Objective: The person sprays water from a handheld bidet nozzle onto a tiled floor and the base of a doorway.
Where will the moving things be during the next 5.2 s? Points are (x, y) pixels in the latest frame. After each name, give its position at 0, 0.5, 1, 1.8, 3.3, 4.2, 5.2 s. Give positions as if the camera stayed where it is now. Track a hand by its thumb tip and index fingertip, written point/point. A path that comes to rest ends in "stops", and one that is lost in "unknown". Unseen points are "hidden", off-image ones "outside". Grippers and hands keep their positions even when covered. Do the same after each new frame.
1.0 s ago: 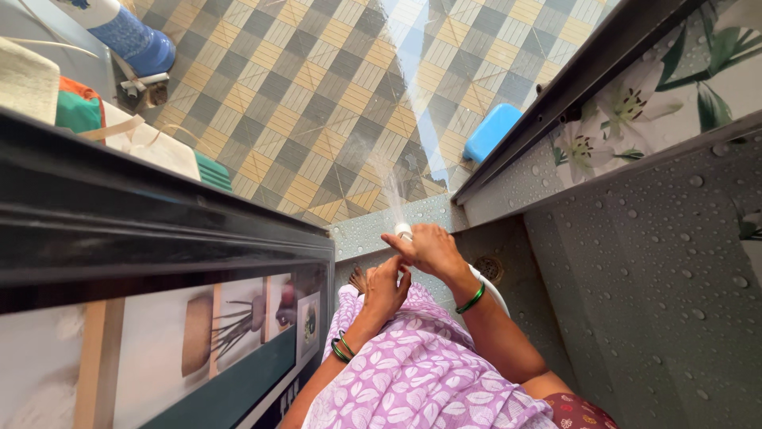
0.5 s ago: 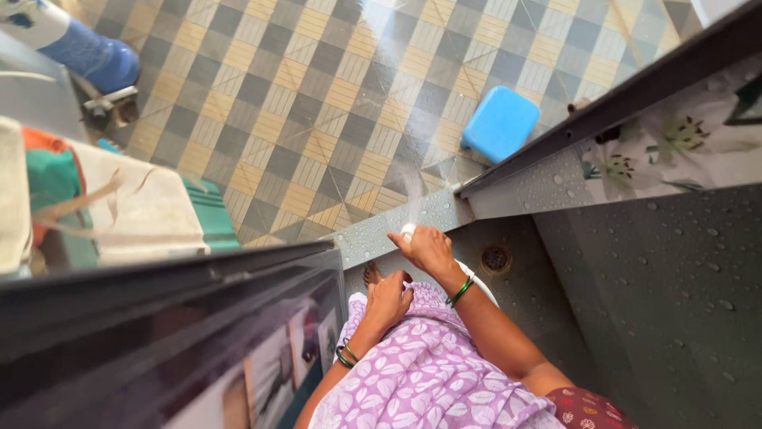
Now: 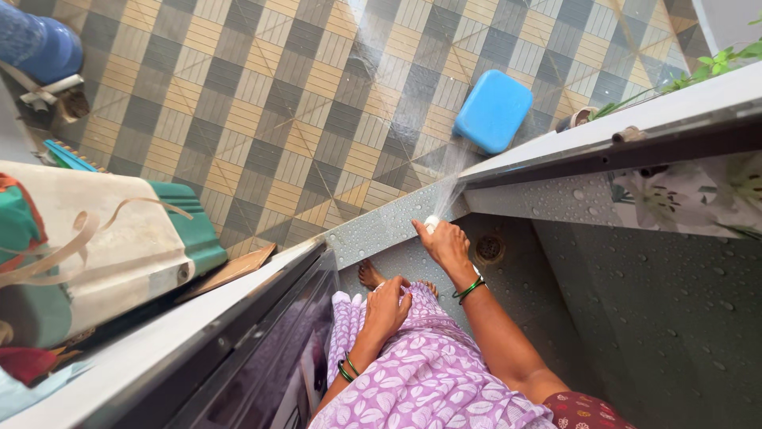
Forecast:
white handheld bidet sprayer: (432, 225) (455, 211) (484, 206) (467, 211) (455, 211) (445, 239) (464, 320)
left hand: (410, 296)/(406, 286) (413, 292)/(409, 283) (415, 293)/(412, 283) (416, 292)/(413, 282) (410, 289)/(406, 280) (422, 300)/(419, 288) (452, 323)/(442, 315)
right hand: (413, 223)/(437, 235) (434, 208)/(460, 220) (462, 201)/(487, 216) (448, 214)/(468, 222) (442, 219)/(457, 221) (433, 253)/(447, 244) (463, 343)/(463, 318)

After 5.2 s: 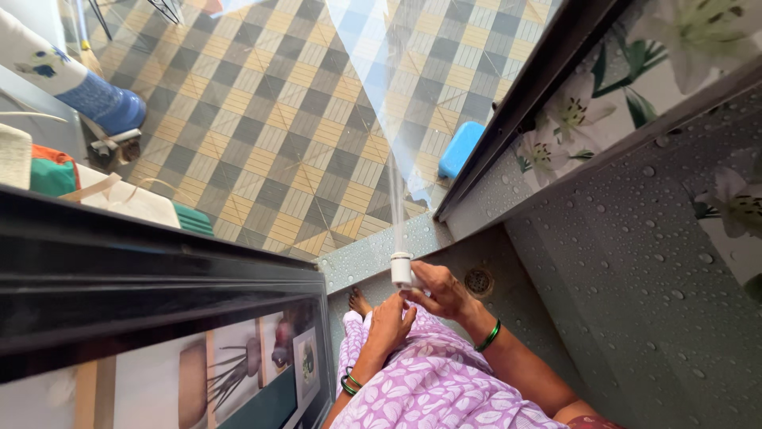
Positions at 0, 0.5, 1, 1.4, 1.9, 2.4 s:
white handheld bidet sprayer: (404, 273) (410, 327) (465, 399) (479, 351) (542, 319) (646, 360)
left hand: (415, 308)/(407, 302) (411, 338)/(420, 331) (431, 369)/(435, 353) (371, 351)/(371, 338) (304, 374)/(302, 359) (310, 385)/(308, 366)
right hand: (403, 293)/(404, 272) (414, 354)/(415, 331) (458, 412)/(481, 383) (471, 363)/(506, 322) (529, 328)/(540, 307) (624, 353)/(648, 353)

